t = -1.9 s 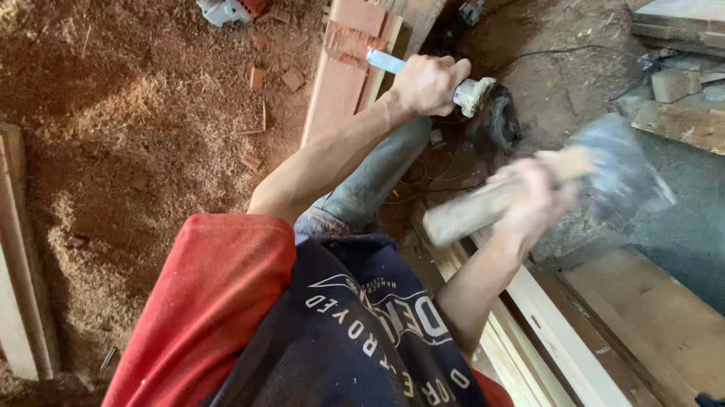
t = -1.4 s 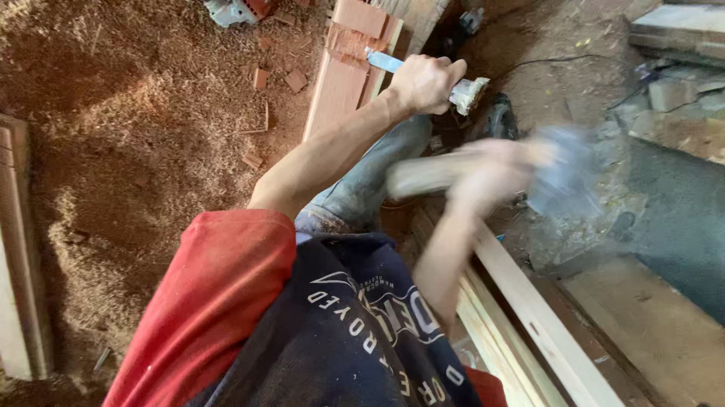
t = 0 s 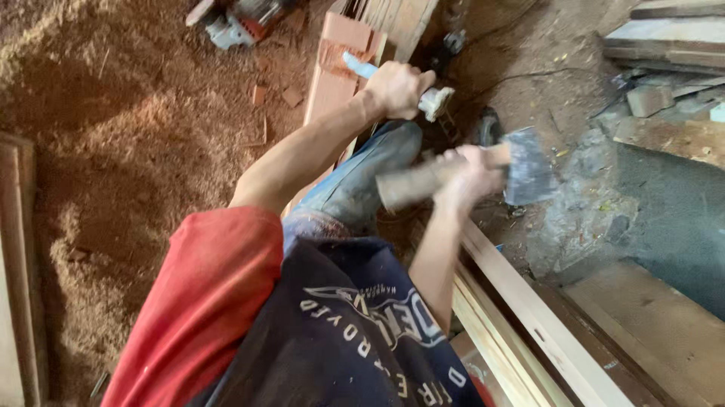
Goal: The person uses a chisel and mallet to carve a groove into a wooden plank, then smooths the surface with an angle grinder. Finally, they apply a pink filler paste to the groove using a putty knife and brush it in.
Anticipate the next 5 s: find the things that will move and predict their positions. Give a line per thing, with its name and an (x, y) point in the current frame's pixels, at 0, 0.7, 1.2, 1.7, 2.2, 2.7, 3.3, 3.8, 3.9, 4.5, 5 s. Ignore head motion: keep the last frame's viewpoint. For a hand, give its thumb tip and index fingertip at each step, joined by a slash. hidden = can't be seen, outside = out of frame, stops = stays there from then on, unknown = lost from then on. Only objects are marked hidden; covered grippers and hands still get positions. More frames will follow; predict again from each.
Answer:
chisel with a frayed handle: (397, 84) (326, 104) (333, 93) (341, 80) (332, 100) (343, 50) (332, 100) (326, 33) (327, 33) (328, 93) (362, 152)
hatchet with a wooden handle: (476, 170) (410, 176) (404, 221) (441, 230) (369, 187) (396, 205) (360, 169) (406, 183) (413, 180) (354, 154) (424, 239)
left hand: (412, 105)/(416, 92) (352, 103)/(354, 85) unknown
right hand: (421, 156)/(430, 148) (392, 173)/(397, 166) (392, 212)/(394, 208) (417, 223)/(427, 213) (357, 174)/(367, 163) (373, 199)/(383, 188) (351, 164)/(358, 163) (383, 174)/(401, 155) (385, 174)/(402, 158) (348, 159)/(341, 121) (409, 230)/(416, 226)

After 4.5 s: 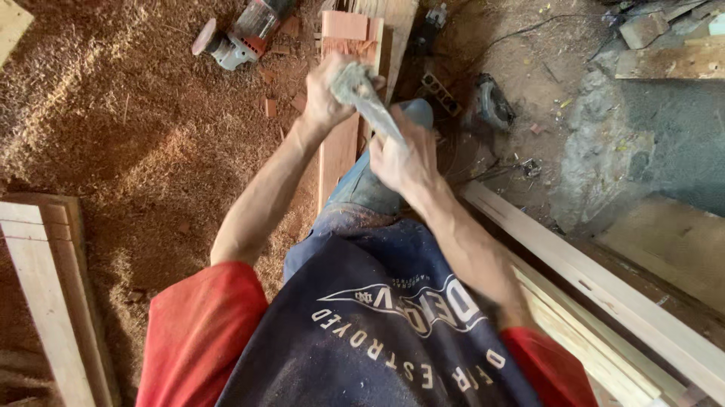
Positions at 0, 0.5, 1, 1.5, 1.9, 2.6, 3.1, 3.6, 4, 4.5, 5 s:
chisel with a frayed handle: (349, 83) (384, 137) (432, 78) (419, 81) (348, 93) (408, 73) (411, 171) (469, 212) (457, 220) hidden hidden
hatchet with a wooden handle: (387, 133) (462, 206) (477, 196) (537, 151) (448, 153) (532, 151) (435, 178) (498, 218) (470, 226) (367, 232) (294, 257)
long reddish notched wooden plank: (339, 153) (339, 153) (339, 153) (339, 153) (339, 153) (339, 153) (339, 153) (348, 126) (335, 253) (332, 321) (330, 295)
left hand: (378, 74)/(362, 64) (402, 143)/(409, 136) (455, 95)/(465, 77) (434, 100)/(450, 87) (385, 92)/(385, 72) (426, 90)/(435, 76) (415, 168)/(406, 149) (366, 162)/(316, 135) (362, 170)/(321, 153) (341, 331)/(344, 337) (333, 363)/(334, 338)
right hand: (382, 140)/(370, 104) (445, 201)/(450, 197) (458, 186)/(462, 184) (514, 132)/(520, 132) (428, 145)/(430, 140) (506, 130)/(512, 131) (439, 157)/(429, 160) (507, 194)/(496, 192) (471, 198)/(464, 200) (357, 236)/(359, 231) (287, 304)/(276, 282)

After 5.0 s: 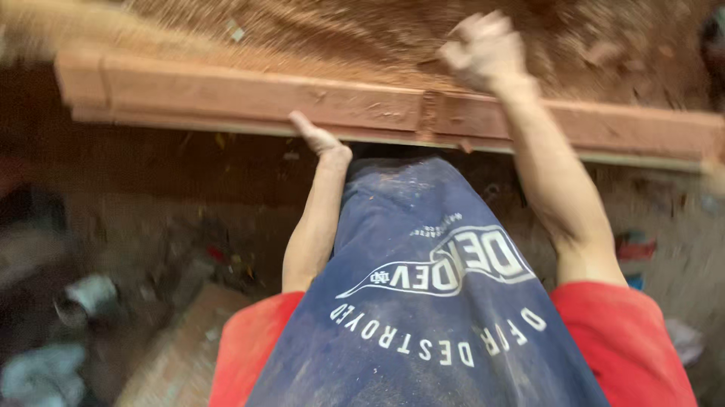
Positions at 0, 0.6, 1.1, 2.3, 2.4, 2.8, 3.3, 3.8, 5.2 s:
chisel with a frayed handle: hidden outside outside outside outside outside outside hidden (708, 253)
hatchet with a wooden handle: (566, 78) outside outside outside outside outside outside (534, 4) outside
long reddish notched wooden plank: (408, 113) (401, 128) (432, 73) (455, 112) (451, 104) (446, 108) (419, 109) (419, 105) (645, 161)
left hand: (291, 115)/(297, 112) (247, 130)/(246, 122) (348, 51)/outside (482, 125)/(467, 85) (461, 140)/(478, 84) (432, 134)/(477, 92) (397, 126)/(419, 81) (408, 113)/(413, 81) (682, 296)/outside
right hand: (452, 54)/(474, 39) (435, 133)/(468, 115) (541, 149)/(516, 115) (521, 135)/(497, 148) (513, 128)/(490, 152) (504, 125)/(498, 153) outside (492, 10)/(492, 18) outside/(723, 269)

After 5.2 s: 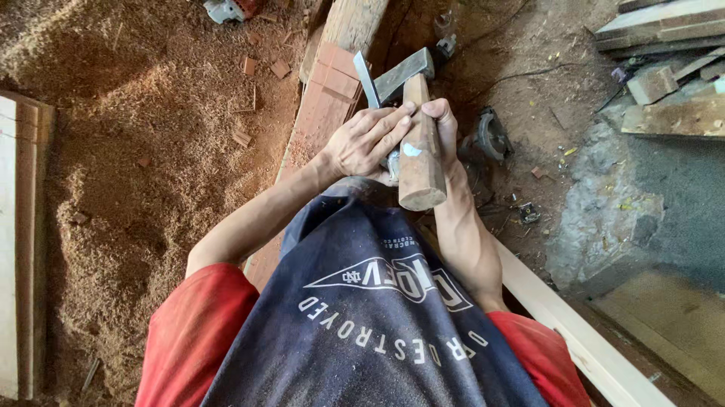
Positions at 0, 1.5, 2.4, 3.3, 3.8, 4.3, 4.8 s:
chisel with a frayed handle: (379, 119) (406, 128) (405, 121) (391, 116) (393, 110) (383, 111) (397, 126)
hatchet with a wooden handle: (417, 124) (457, 212) (497, 211) (403, 158) (433, 180) (409, 199) (432, 198)
left hand: (402, 177)/(408, 115) (414, 139)/(423, 124) (416, 125)/(416, 115) (397, 125)/(403, 111) (400, 114)/(399, 103) (400, 113)/(400, 110) (403, 137)/(410, 122)
right hand: (428, 104)/(394, 112) (466, 205)/(471, 195) (471, 190)/(505, 190) (406, 154)/(415, 149) (417, 157)/(433, 151) (403, 187)/(409, 185) (423, 188)/(433, 187)

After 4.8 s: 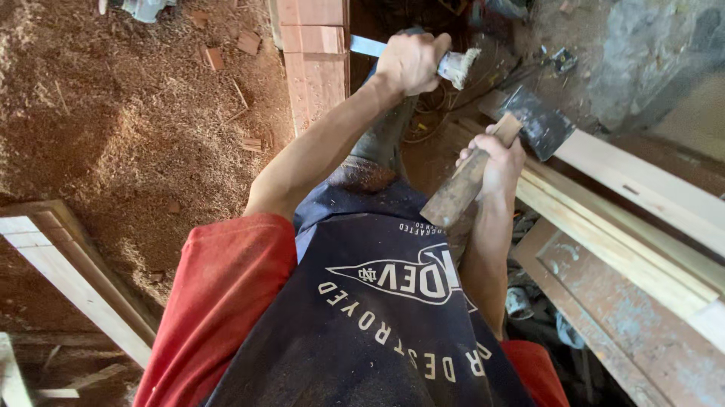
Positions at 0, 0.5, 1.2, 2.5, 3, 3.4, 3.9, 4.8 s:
chisel with a frayed handle: (416, 58) (415, 54) (419, 41) (392, 45) (381, 44) (385, 52) (369, 18) (201, 33)
hatchet with a wooden handle: (498, 147) (544, 155) (605, 151) (447, 112) (441, 122) (436, 119) (454, 134) (292, 54)
left hand: (430, 72)/(434, 50) (427, 62)/(431, 43) (426, 52)/(431, 30) (406, 57)/(406, 39) (393, 61)/(395, 41) (397, 65)/(396, 45) (392, 12)/(391, 14) (197, 2)/(199, 17)
right hand: (483, 138)/(491, 129) (530, 138)/(544, 128) (572, 118)/(595, 107) (444, 115)/(458, 96) (446, 119)/(460, 99) (428, 113)/(439, 93) (443, 133)/(446, 131) (241, 39)/outside

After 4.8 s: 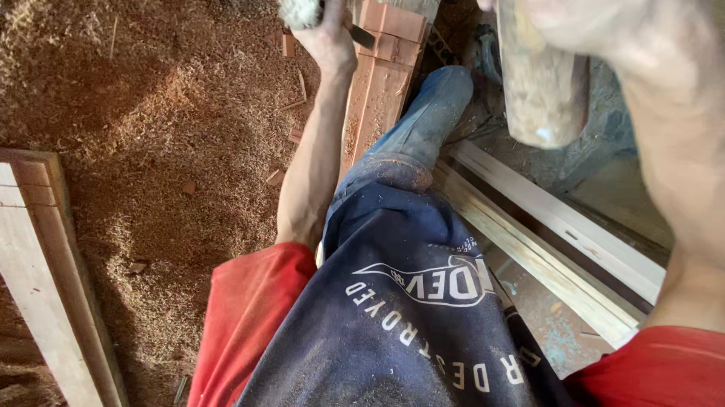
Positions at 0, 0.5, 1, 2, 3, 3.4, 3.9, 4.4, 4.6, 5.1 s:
chisel with a frayed handle: (328, 20) (292, 34) hidden hidden (348, 31) (377, 39) (476, 126) (464, 93) (467, 86) (469, 74)
hatchet with a wooden handle: (542, 57) (319, 17) (355, 52) (305, 29) (452, 139) (479, 186) (475, 192) (501, 201) (542, 198) (521, 136)
left hand: outside/(334, 6) outside/(337, 10) outside/(342, 6) (346, 6)/(350, 27) outside (392, 50)/(374, 64) (485, 154)/(499, 127) (471, 111)/(491, 94) (478, 102)/(495, 85) (486, 87)/(496, 69)
right hand: (494, 35)/(497, 2) (313, 39)/(309, 18) (274, 47)/(274, 34) (281, 35)/(283, 30) (432, 149)/(437, 148) (461, 184)/(461, 183) (464, 185)/(461, 185) (492, 191)/(489, 191) (529, 189)/(528, 186) (509, 134)/(533, 120)

